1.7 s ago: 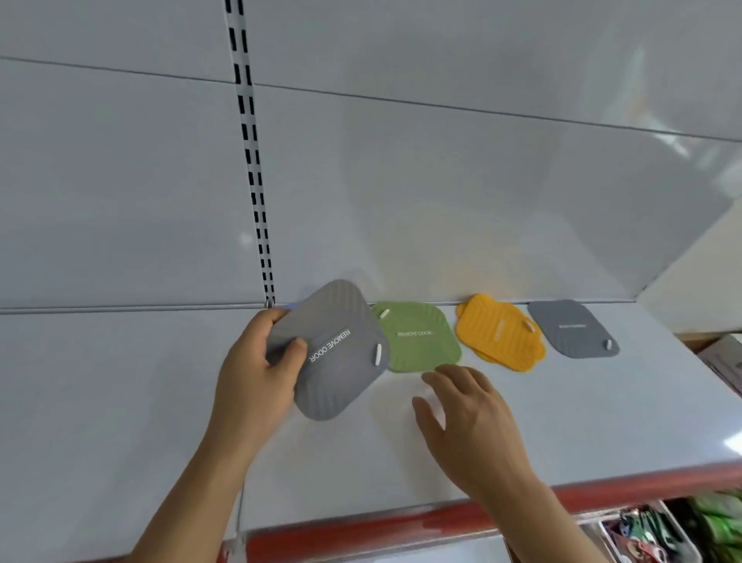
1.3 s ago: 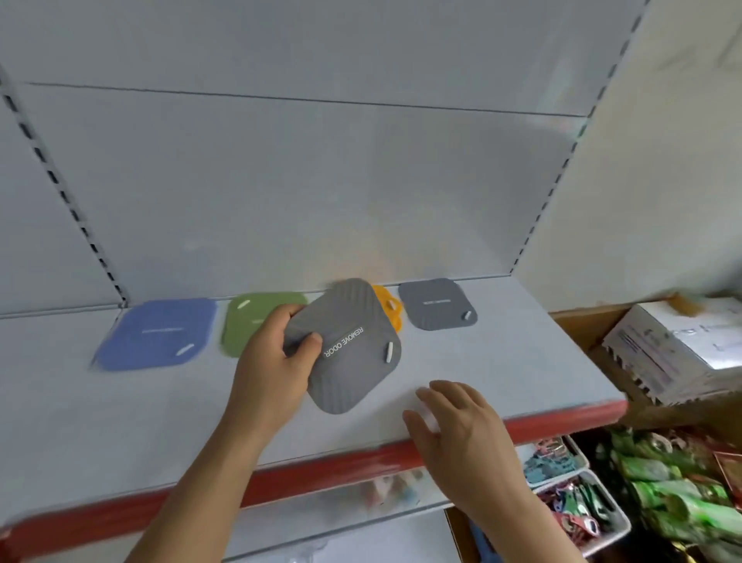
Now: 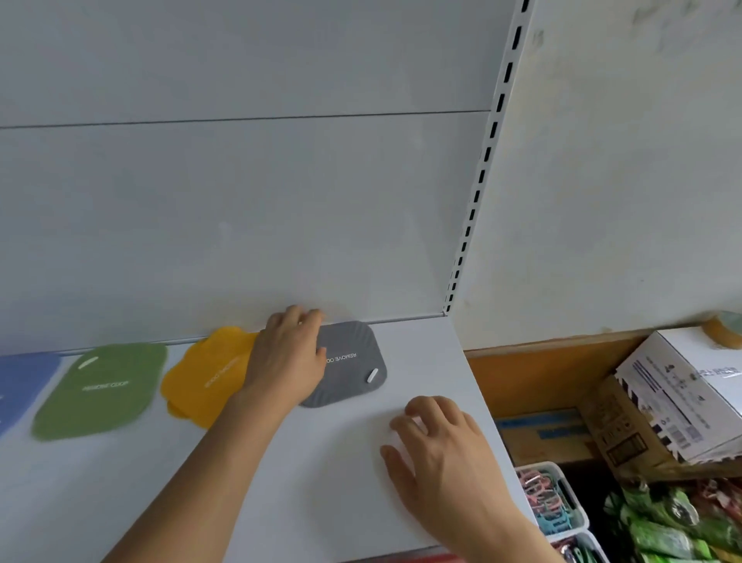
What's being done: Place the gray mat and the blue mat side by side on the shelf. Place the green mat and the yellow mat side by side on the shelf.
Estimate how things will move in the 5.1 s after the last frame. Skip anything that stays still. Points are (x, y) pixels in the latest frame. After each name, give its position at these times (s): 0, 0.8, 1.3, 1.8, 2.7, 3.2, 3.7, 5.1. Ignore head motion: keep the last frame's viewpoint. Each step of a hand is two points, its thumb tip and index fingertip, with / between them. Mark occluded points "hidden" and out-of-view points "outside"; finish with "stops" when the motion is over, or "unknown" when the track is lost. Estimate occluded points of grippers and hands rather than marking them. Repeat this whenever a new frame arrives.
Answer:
left hand: (319, 355)/(316, 328) (109, 549)/(115, 516) outside outside outside outside outside outside
right hand: (389, 452)/(401, 444) outside/(240, 534) outside outside outside outside outside outside

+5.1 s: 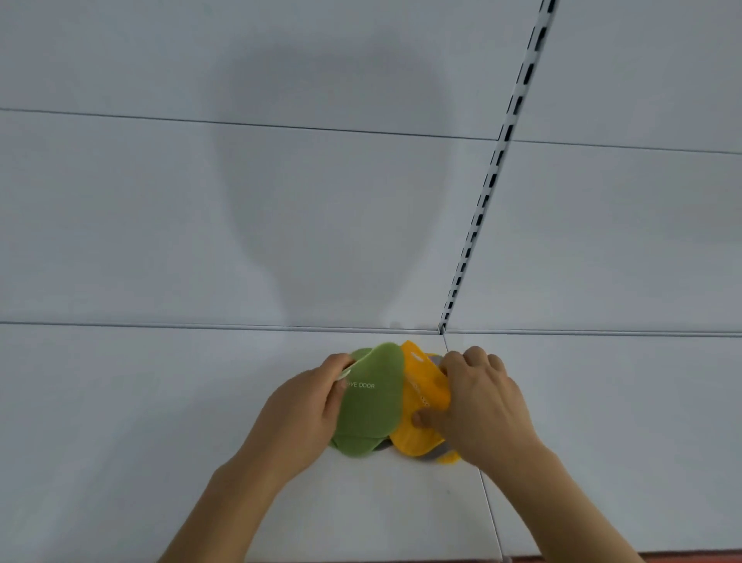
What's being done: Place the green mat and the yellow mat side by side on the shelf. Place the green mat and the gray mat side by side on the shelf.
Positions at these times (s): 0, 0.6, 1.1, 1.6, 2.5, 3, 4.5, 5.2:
green square silicone mat: (369, 390) (356, 378) (512, 410) outside outside outside outside outside
yellow square silicone mat: (422, 398) (459, 403) (713, 522) outside outside outside outside outside
left hand: (344, 379)/(358, 363) (328, 350)/(338, 335) (499, 383)/(519, 376) outside outside outside outside outside
right hand: (414, 416)/(439, 376) (494, 413)/(481, 387) (726, 518)/(739, 495) outside outside outside outside outside

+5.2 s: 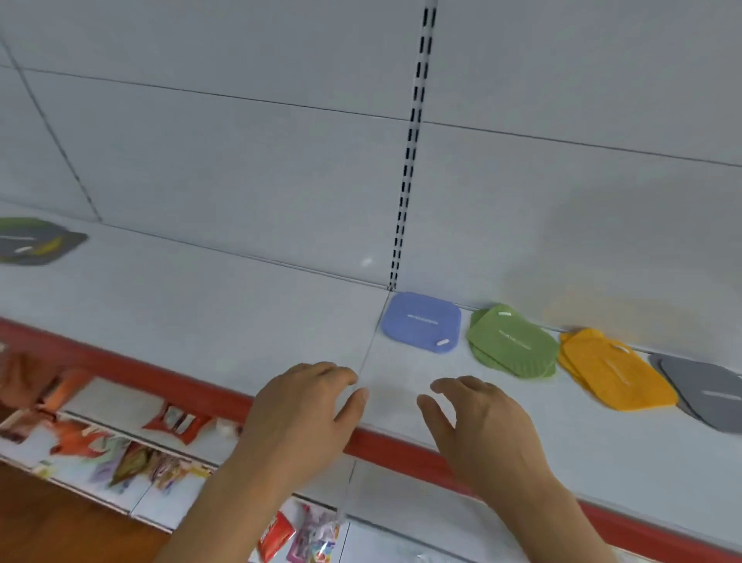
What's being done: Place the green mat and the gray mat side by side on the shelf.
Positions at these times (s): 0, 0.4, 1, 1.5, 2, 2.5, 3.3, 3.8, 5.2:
gray square silicone mat: (23, 239) (23, 239) (23, 239) (23, 239) (23, 239) (12, 245) outside outside outside
green square silicone mat: (17, 222) (17, 222) (17, 222) (17, 222) (17, 222) (17, 222) (5, 244) (9, 244) outside
left hand: (366, 389)/(357, 385) (125, 385)/(135, 373) outside outside outside outside outside/(7, 219) outside/(12, 213) outside
right hand: (423, 402)/(432, 402) (217, 402)/(237, 396) (39, 308)/(74, 303) outside outside/(21, 257) (7, 237)/(44, 242) outside (13, 243)/outside outside

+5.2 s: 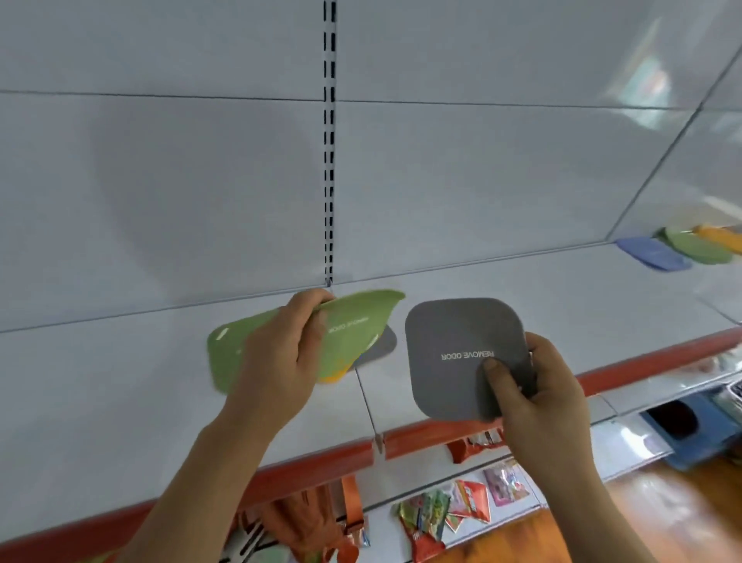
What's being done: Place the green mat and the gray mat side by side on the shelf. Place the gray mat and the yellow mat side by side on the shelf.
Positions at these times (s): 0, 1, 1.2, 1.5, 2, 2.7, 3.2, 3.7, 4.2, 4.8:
gray square silicone mat: (467, 359) outside outside outside outside outside outside outside outside hidden
green square silicone mat: (349, 331) (725, 306) outside (734, 261) (703, 250) (684, 253) (678, 248) stops
left hand: (316, 315)/(330, 305) (700, 295)/(723, 277) (718, 275)/(735, 259) (715, 252)/(716, 237) (693, 249)/(688, 231) (684, 254)/(670, 229) outside/(741, 241) outside outside outside/(716, 397)
right hand: (493, 368)/(496, 348) outside outside outside outside outside outside outside outside (738, 362)/(692, 344)

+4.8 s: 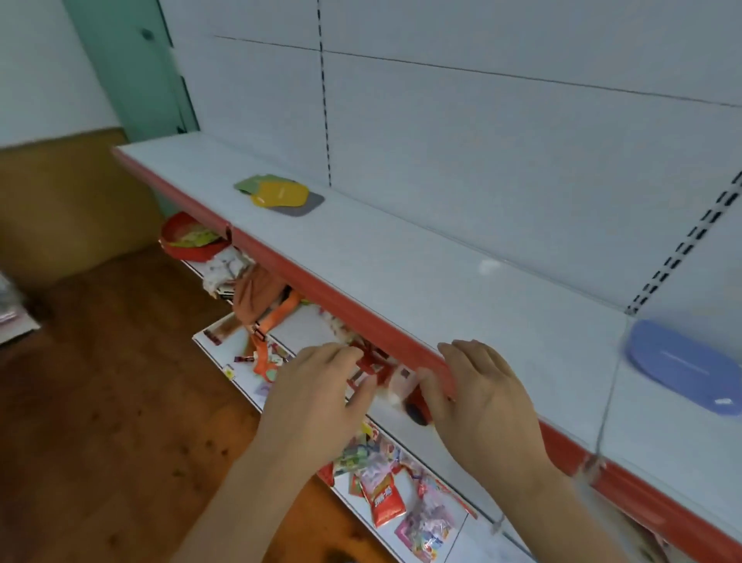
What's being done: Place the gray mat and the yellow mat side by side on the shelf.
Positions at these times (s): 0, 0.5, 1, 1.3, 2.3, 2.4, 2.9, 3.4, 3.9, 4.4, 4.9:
yellow square silicone mat: (279, 193) (279, 193) (279, 193) (279, 193) (274, 187) (277, 196) (306, 203) (320, 212) (314, 215) (313, 299) (441, 477)
gray square silicone mat: (306, 204) (306, 204) (306, 204) (306, 204) (306, 204) (306, 204) (300, 213) (291, 205) (284, 190) (305, 236) (424, 339)
left hand: (375, 376)/(364, 360) (236, 264)/(234, 260) (211, 207)/(216, 206) (245, 196)/(247, 197) (254, 167)/(249, 167) (257, 157)/(250, 168) (294, 203)/(300, 197) (290, 193)/(297, 183) (283, 171)/(293, 166) (311, 208)/(321, 206) (432, 299)/(447, 300)
right hand: (428, 373)/(445, 356) (282, 259)/(305, 255) (246, 222)/(272, 225) (270, 206)/(291, 210) (287, 195)/(286, 194) (288, 191)/(282, 186) (308, 201)/(302, 200) (318, 205)/(317, 198) (304, 205)/(301, 200) (299, 292)/(304, 285) (434, 491)/(438, 475)

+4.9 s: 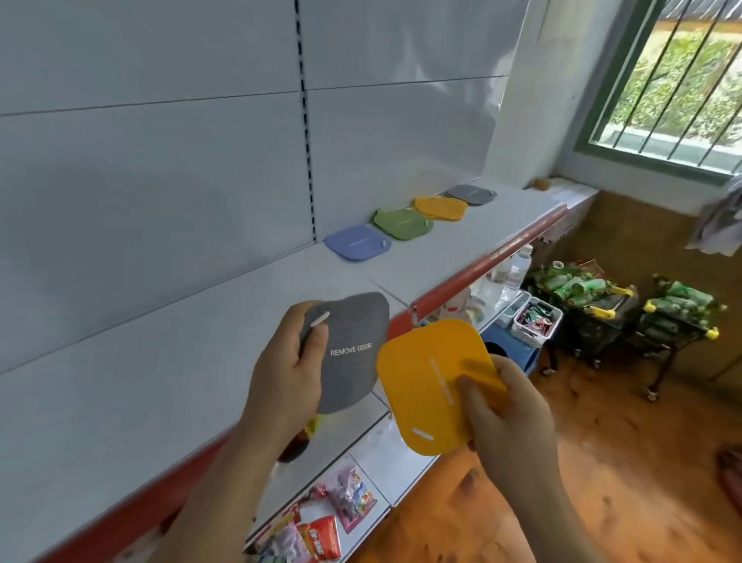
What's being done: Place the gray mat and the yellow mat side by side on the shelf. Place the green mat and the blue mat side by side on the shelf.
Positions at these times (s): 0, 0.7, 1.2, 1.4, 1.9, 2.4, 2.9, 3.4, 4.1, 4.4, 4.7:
yellow square silicone mat: (439, 385) (489, 253) (474, 224) (454, 221) (426, 232) (393, 248) (393, 248) (393, 248) (393, 248) (393, 248) hidden
gray square silicone mat: (348, 351) (423, 245) (426, 215) (431, 208) (433, 206) (467, 189) (469, 198) (472, 194) (472, 194) (472, 194) hidden
left hand: (321, 324)/(332, 311) (409, 218)/(417, 212) (418, 192)/(423, 185) (423, 186)/(423, 181) (422, 189)/(423, 182) (455, 175)/(458, 169) (459, 188)/(452, 183) (472, 193)/(465, 199) (486, 236)/(470, 247) (459, 282)/(444, 295) (379, 346)/(369, 363)
right hand: (464, 383)/(465, 370) (506, 240)/(507, 234) (494, 204)/(493, 198) (477, 198)/(473, 190) (448, 211)/(442, 197) (497, 208)/(493, 205) (517, 206)/(510, 207) (515, 214)/(511, 213) (503, 233)/(491, 238) (470, 269)/(458, 271) (394, 318)/(380, 320)

